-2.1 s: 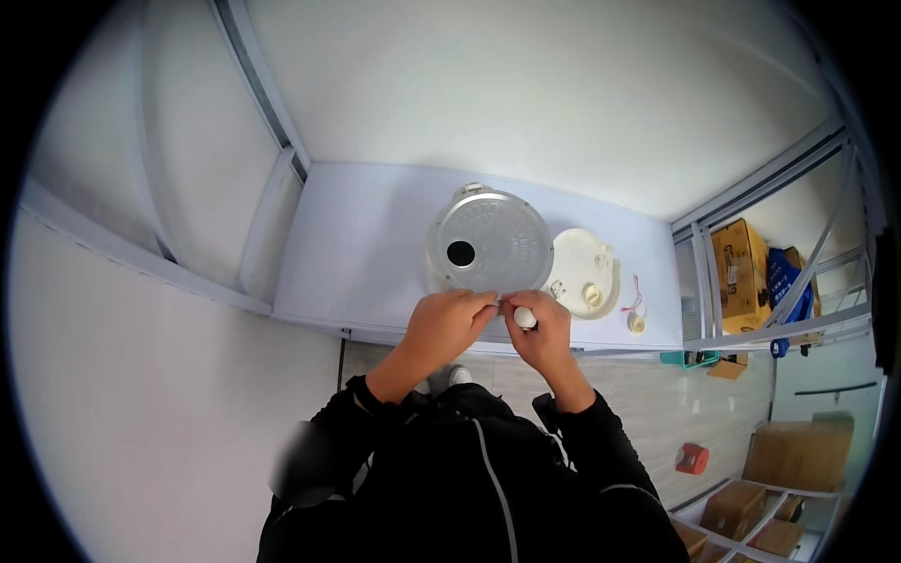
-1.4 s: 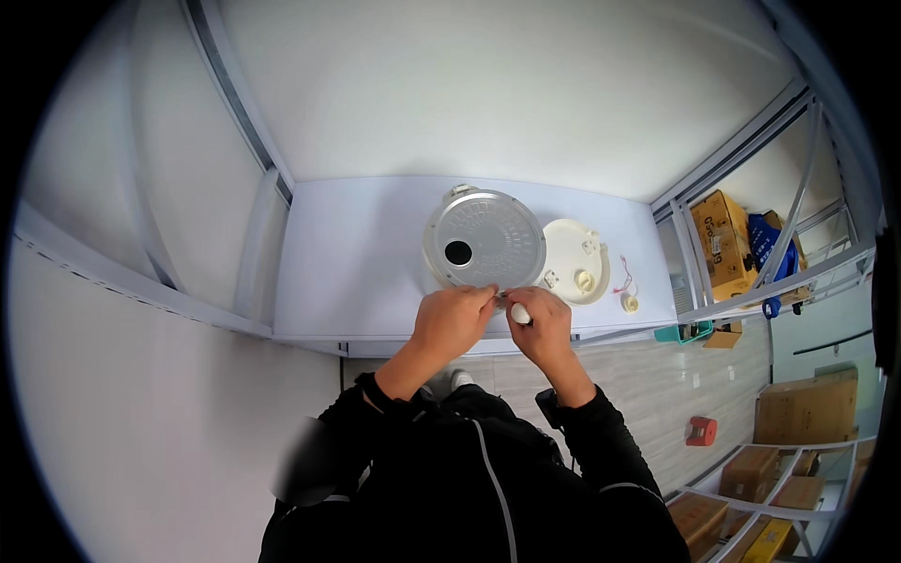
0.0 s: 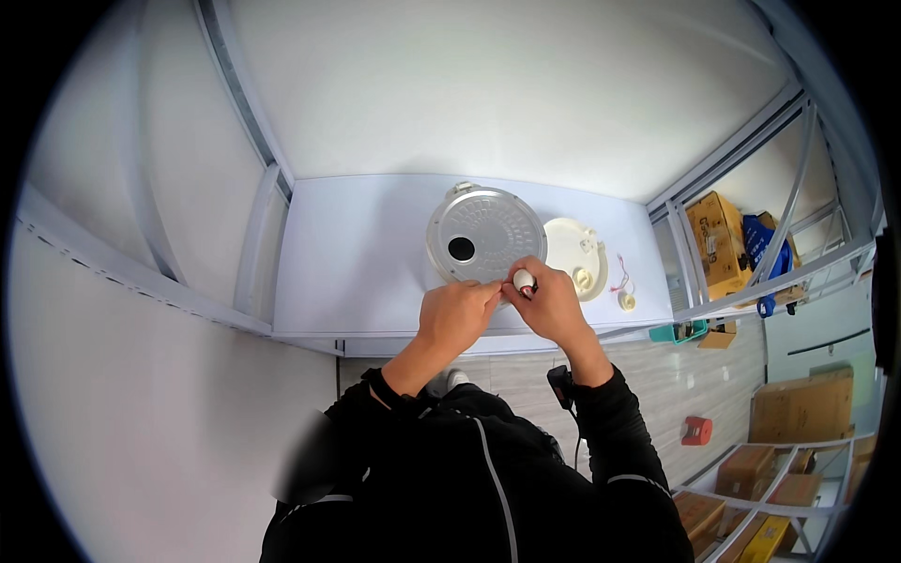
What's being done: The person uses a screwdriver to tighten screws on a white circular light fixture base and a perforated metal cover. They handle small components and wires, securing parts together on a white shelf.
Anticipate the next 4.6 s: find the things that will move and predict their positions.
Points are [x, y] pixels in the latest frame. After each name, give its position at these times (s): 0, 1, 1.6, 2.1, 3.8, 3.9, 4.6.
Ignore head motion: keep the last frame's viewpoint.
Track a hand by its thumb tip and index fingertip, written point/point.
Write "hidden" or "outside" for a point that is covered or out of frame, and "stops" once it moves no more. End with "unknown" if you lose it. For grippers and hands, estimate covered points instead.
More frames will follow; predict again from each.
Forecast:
screwdriver with red and white handle: [525, 283] [530, 270] [533, 268] [533, 275] [532, 296] [531, 296] [509, 302]
left hand: [497, 295]/[498, 287] [503, 295]/[501, 292] [505, 297]/[504, 288] [504, 296]/[505, 286] [457, 283]/[449, 249] [457, 283]/[449, 249] [485, 305]/[469, 281]

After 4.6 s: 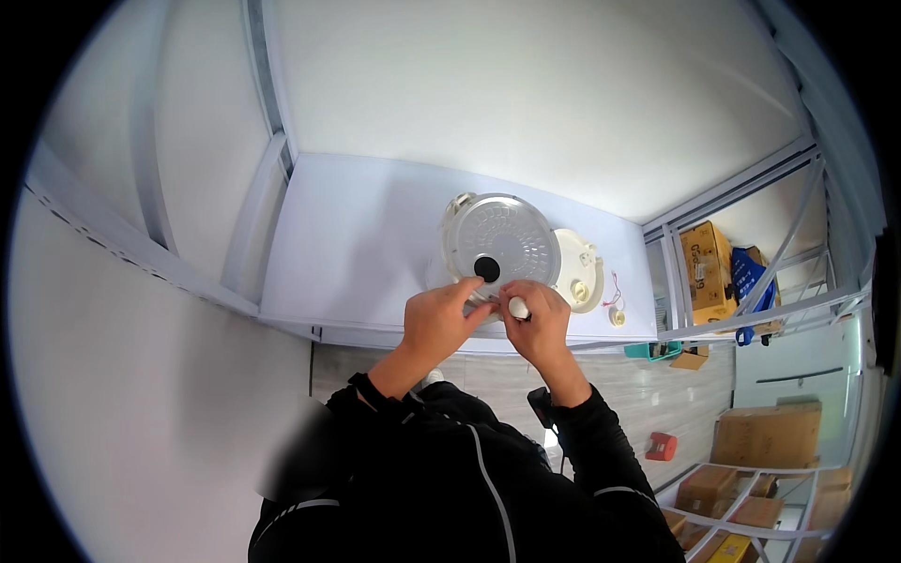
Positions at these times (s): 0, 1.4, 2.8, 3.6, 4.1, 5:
screwdriver with red and white handle: [518, 308] [523, 326] [535, 293] [520, 348] [508, 341] [538, 328]
left hand: [491, 308]/[478, 282] [494, 315]/[489, 283] [464, 309]/[465, 272] [486, 349]/[517, 288] [491, 356]/[517, 282] [488, 321]/[491, 307]
right hand: [501, 299]/[510, 291] [503, 309]/[511, 306] [523, 294]/[528, 282] [494, 339]/[510, 330] [493, 335]/[504, 324] [506, 316]/[522, 310]

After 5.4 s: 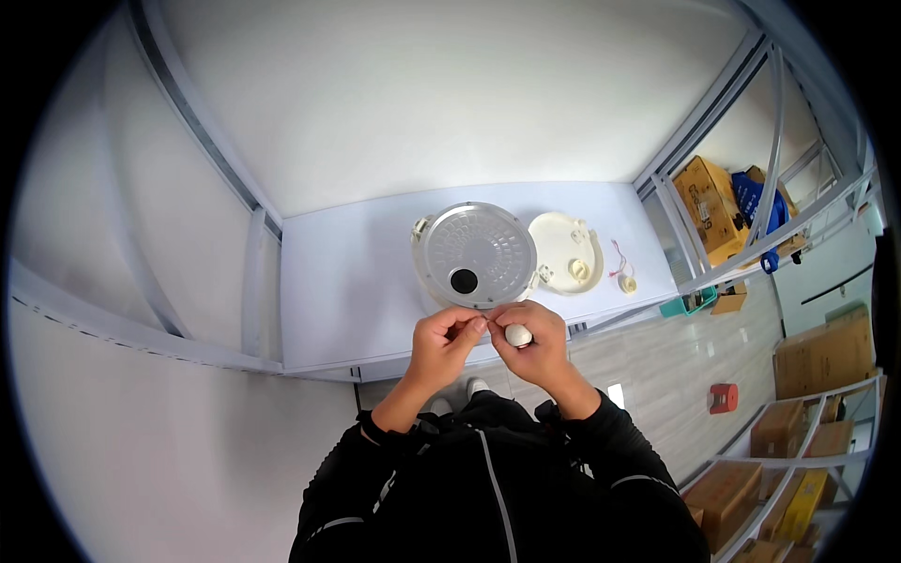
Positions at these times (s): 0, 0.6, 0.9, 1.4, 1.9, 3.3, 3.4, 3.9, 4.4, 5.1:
screwdriver with red and white handle: [518, 335] [567, 319] [595, 302] [591, 300] [592, 294] [566, 251] [567, 249] [562, 252] [556, 253] [563, 255]
left hand: [481, 321]/[482, 318] [500, 308]/[500, 301] [507, 299]/[507, 292] [510, 295]/[508, 288] [504, 297]/[506, 290] [509, 297]/[506, 292] stops
right hand: [489, 326]/[499, 317] [541, 314]/[546, 304] [571, 295]/[578, 292] [567, 295]/[575, 292] [571, 290]/[580, 285] [550, 240]/[559, 224] [546, 244]/[557, 224] [556, 267]/[546, 216] [539, 257]/[540, 209] [548, 266]/[559, 224]

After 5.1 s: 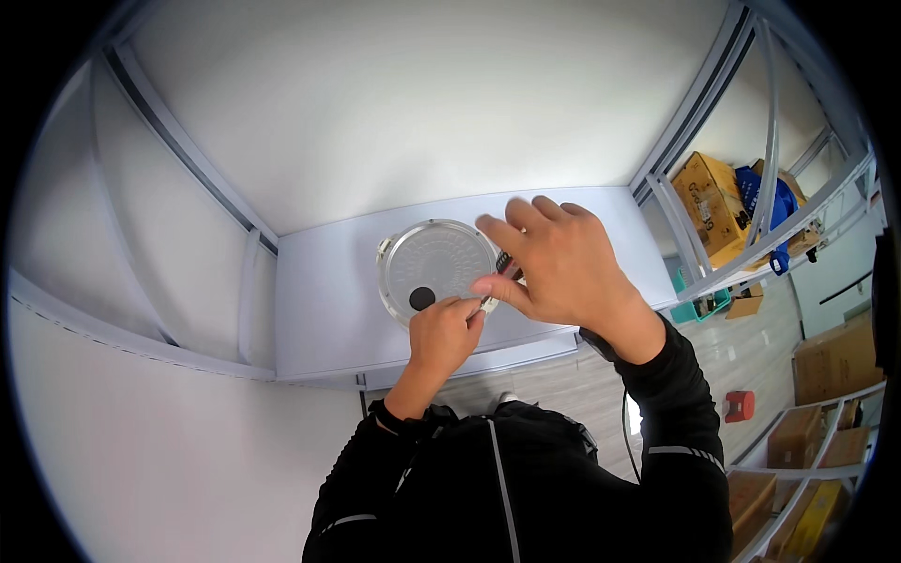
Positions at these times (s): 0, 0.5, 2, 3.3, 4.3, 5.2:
screwdriver with red and white handle: [505, 270] [505, 268] [477, 292] [463, 286] [470, 282] [455, 334]
left hand: [480, 317]/[477, 308] [479, 315]/[474, 315] [461, 327]/[459, 324] [464, 327]/[463, 323] [464, 328]/[463, 307] [453, 343]/[453, 279]
right hand: [488, 282]/[500, 238] [495, 269]/[504, 235] [468, 310]/[475, 270] [464, 298]/[457, 259] [462, 288]/[471, 246] [437, 336]/[439, 321]

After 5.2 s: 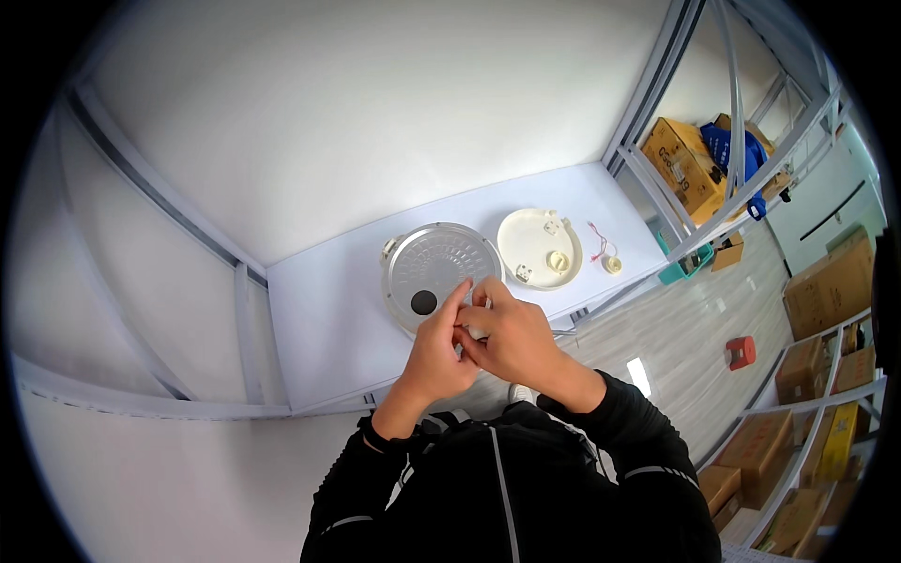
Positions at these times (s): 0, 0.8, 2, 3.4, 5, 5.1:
screwdriver with red and white handle: [477, 331] [479, 336] [505, 334] [551, 293] [461, 289] [462, 289]
left hand: [473, 341]/[464, 278] [490, 345]/[473, 273] [470, 333]/[470, 330] [464, 343]/[460, 342] [438, 336]/[428, 327] [439, 336]/[428, 327]
right hand: [459, 336]/[459, 322] [464, 336]/[467, 322] [480, 334]/[476, 324] [581, 274]/[590, 241] [446, 298]/[460, 251] [446, 296]/[460, 248]

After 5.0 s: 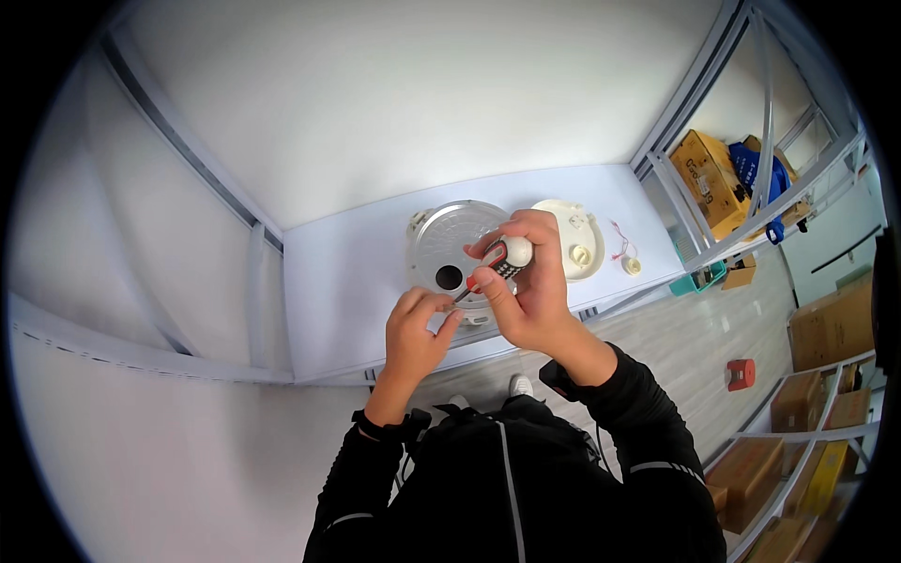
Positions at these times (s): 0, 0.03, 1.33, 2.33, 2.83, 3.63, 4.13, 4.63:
screwdriver with red and white handle: [496, 265] [495, 265] [467, 256] [443, 281] [443, 287] [468, 280] [473, 276] [482, 274]
right hand: [477, 273]/[499, 226] [478, 270]/[499, 224] [446, 259]/[456, 206] [429, 299]/[403, 228] [432, 302]/[419, 242] [478, 289]/[465, 246] [479, 274]/[471, 234] [477, 293]/[479, 241]

